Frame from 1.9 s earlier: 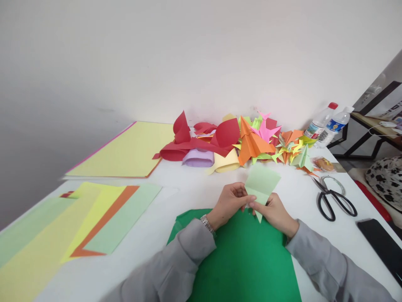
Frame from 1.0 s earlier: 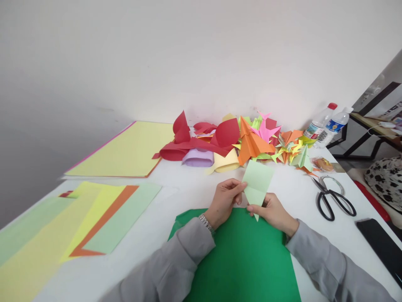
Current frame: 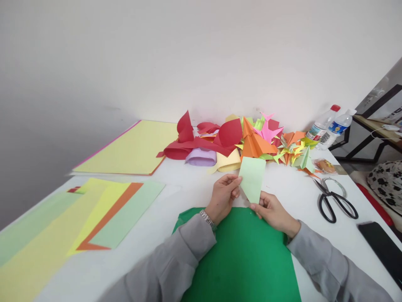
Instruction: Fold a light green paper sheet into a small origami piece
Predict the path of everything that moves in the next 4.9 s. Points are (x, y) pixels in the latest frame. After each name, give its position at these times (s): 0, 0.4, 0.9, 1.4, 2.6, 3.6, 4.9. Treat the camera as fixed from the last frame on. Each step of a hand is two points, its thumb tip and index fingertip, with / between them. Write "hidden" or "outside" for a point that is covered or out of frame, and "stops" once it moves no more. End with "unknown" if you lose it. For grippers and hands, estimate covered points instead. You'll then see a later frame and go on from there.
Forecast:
light green origami paper: (252, 178) (251, 179) (258, 193) (256, 193) (247, 198) (248, 202) (254, 180)
left hand: (243, 178)/(238, 180) (242, 177)/(236, 178) (252, 186)/(247, 188) (252, 188)/(249, 189) (249, 184)/(249, 186) (253, 188)/(254, 189) (254, 189)/(251, 185)
right hand: (249, 205)/(252, 206) (247, 211)/(254, 206) (260, 193)/(259, 199) (265, 187)/(266, 180) (265, 199)/(252, 196) (258, 198)/(255, 190) (262, 193)/(261, 194)

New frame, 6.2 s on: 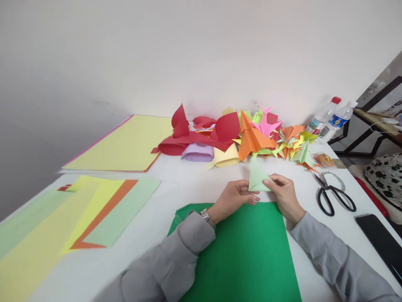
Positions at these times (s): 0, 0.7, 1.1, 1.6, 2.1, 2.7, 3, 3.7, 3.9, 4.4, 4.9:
left hand: (261, 199)/(260, 189) (261, 193)/(256, 197) (262, 193)/(257, 199) (261, 195)/(257, 199) (261, 191)/(258, 198) (259, 190)/(253, 193) (257, 188)/(254, 191) (260, 189)/(255, 191) (260, 190)/(255, 192) (258, 188)/(255, 195) (262, 195)/(259, 201)
right hand: (264, 182)/(265, 182) (264, 182)/(263, 179) (263, 183)/(264, 181) (263, 183)/(264, 182) (264, 182)/(265, 181) (265, 180)/(266, 180) (265, 181)/(266, 181) (266, 180)/(267, 180) (265, 180)/(266, 180) (265, 181)/(266, 179) (259, 189)/(260, 189)

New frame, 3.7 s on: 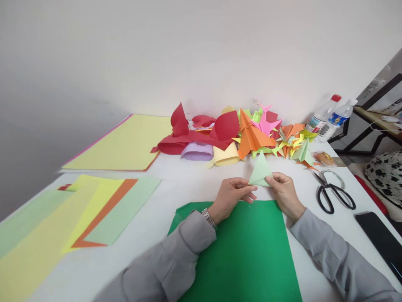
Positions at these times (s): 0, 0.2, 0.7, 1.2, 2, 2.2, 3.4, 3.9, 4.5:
light green origami paper: (260, 171) (260, 172) (260, 173) (253, 180) (253, 182) (253, 182) (249, 180) (250, 181) (247, 179)
left hand: (259, 188)/(255, 190) (260, 189)/(255, 191) (258, 187)/(255, 193) (262, 193)/(259, 199) (261, 191)/(259, 198) stops
right hand: (266, 178)/(266, 178) (265, 179)/(266, 178) (265, 179)/(266, 178) (259, 188)/(260, 187) (260, 185)/(258, 186) (259, 185)/(258, 186) (260, 187)/(259, 185) (259, 183)/(264, 191) (266, 176)/(267, 183)

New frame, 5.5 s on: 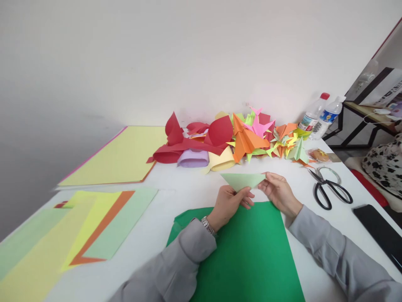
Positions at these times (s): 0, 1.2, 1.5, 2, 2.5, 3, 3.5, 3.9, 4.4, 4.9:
light green origami paper: (242, 181) (245, 183) (245, 184) (243, 183) (242, 181) (246, 181) (249, 177) (250, 177) (250, 178) (253, 174)
right hand: (266, 174)/(262, 176) (251, 193)/(252, 197) (251, 193)/(256, 201) (260, 181)/(265, 186) (274, 169)/(267, 175) (254, 187)/(258, 195) (256, 185)/(257, 192) (254, 187)/(259, 197) (255, 188)/(256, 196) (255, 188)/(256, 193)

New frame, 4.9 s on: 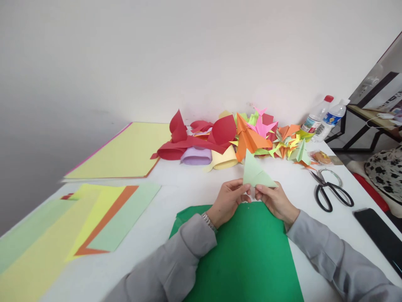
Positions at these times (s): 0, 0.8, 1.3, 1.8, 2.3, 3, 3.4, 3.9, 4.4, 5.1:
light green origami paper: (256, 174) (251, 178) (249, 176) (246, 175) (245, 176) (247, 181) stops
left hand: (253, 186)/(252, 192) (255, 194)/(253, 194) (255, 193)/(248, 194) (253, 191)/(241, 195) (254, 188)/(253, 190) (256, 192)/(251, 198) stops
right hand: (257, 187)/(258, 192) (254, 191)/(261, 194) (258, 187)/(261, 187) (263, 180)/(266, 186) (265, 177)/(267, 184) (267, 174)/(267, 182) (259, 184)/(259, 186) (266, 175)/(264, 187) (272, 171)/(266, 186) (260, 180)/(257, 194)

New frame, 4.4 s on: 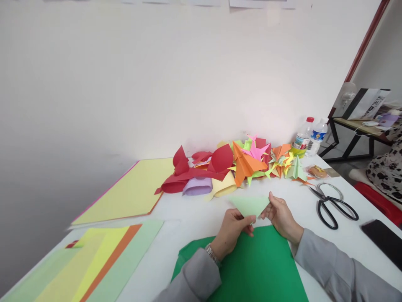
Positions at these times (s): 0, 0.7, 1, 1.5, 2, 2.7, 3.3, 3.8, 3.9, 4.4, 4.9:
right hand: (269, 192)/(266, 208) (259, 202)/(258, 217) (254, 211)/(258, 223) (261, 201)/(265, 213) (263, 202)/(265, 210) (265, 197)/(268, 207) (267, 195)/(269, 204) (258, 205)/(264, 213) (263, 200)/(267, 209) (272, 192)/(268, 203) (256, 209)/(261, 216)

